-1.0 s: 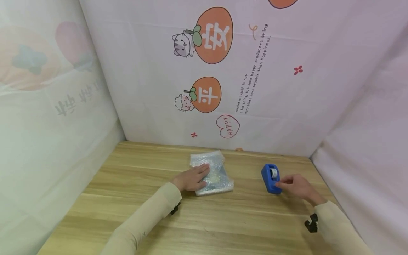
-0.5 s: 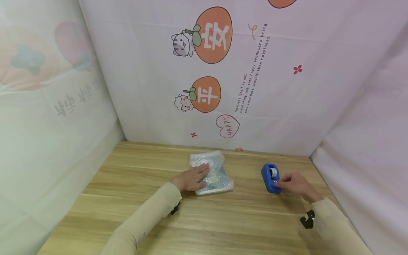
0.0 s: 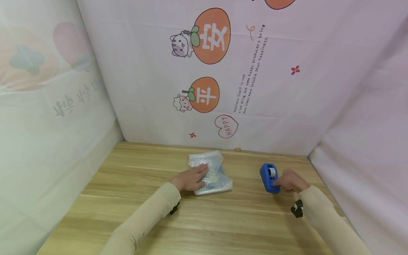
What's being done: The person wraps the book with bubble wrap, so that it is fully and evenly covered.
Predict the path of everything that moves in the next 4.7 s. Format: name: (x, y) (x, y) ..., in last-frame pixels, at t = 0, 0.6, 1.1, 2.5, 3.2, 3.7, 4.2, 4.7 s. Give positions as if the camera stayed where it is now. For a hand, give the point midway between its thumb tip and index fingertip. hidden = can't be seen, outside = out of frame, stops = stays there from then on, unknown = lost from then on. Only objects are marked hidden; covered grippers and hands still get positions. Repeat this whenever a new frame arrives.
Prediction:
strip of clear adhesive tape: hidden (274, 178) (276, 179) (275, 185) (278, 193) (278, 191) stops
right hand: (283, 183) (281, 183) (283, 182) (284, 196) (285, 200) (285, 197) stops

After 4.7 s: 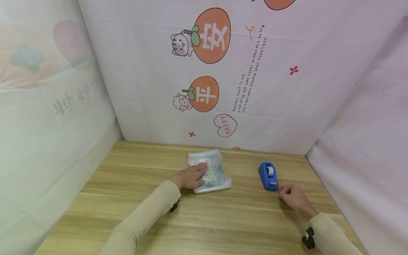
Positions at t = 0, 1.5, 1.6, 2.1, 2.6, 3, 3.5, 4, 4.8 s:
strip of clear adhesive tape: (277, 188) (231, 177) (227, 176) (215, 174) (212, 174) stops
right hand: (286, 196) (236, 180) (232, 179) (220, 178) (218, 178) (217, 178) (216, 176) (216, 177) (219, 176)

